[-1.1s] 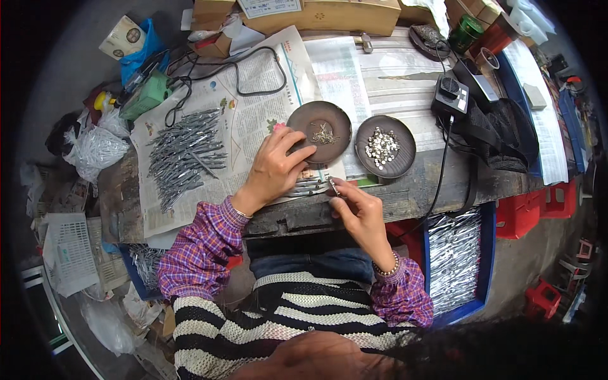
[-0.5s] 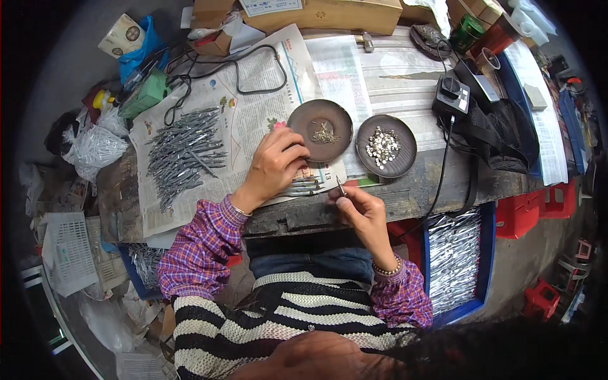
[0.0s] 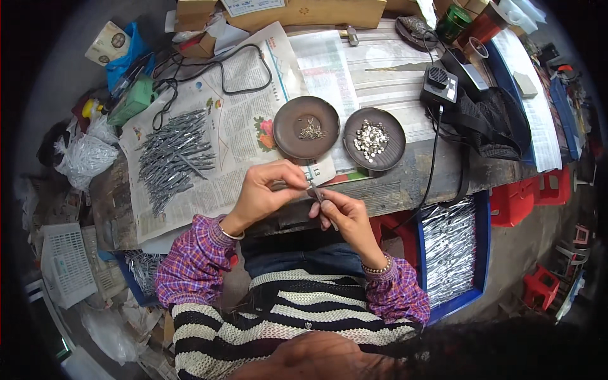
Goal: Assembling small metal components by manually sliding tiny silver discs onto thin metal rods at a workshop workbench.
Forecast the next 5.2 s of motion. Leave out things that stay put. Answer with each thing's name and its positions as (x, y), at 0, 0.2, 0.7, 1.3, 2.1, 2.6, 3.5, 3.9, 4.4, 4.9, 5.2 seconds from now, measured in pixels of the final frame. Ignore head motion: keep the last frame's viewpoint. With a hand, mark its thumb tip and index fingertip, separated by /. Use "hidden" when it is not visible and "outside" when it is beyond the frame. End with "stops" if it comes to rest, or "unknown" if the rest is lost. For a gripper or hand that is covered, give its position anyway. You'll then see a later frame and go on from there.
thin gray metal rod: (319, 198) (317, 203) (313, 204) (308, 202) (301, 204) (282, 184) (294, 192) (295, 192) (298, 193) (305, 198) (306, 198)
left hand: (300, 193)/(301, 186) (303, 195)/(301, 190) (299, 197)/(299, 191) (297, 198)/(294, 192) (289, 194)/(291, 187) (279, 181)/(286, 181) (288, 201)/(296, 185) (295, 201)/(301, 187) (293, 197)/(299, 184) (302, 206)/(309, 194) (301, 203)/(308, 192)
right hand: (322, 202)/(312, 189) (318, 206)/(307, 193) (314, 208)/(304, 195) (309, 212)/(303, 196) (317, 208)/(315, 194) (368, 149)/(369, 140) (315, 186)/(311, 180) (315, 186)/(310, 179) (313, 190)/(310, 180) (313, 198)/(316, 187) (315, 197)/(315, 192)

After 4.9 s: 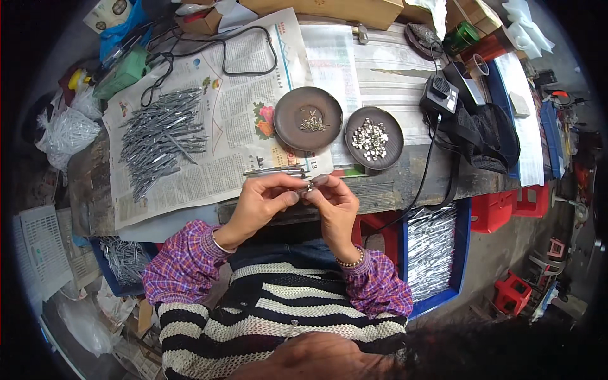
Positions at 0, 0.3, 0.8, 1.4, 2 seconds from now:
right hand: (308, 191)/(312, 181) (311, 190)/(311, 185) (314, 190)/(307, 192) (315, 187)/(321, 177) (315, 193)/(320, 188)

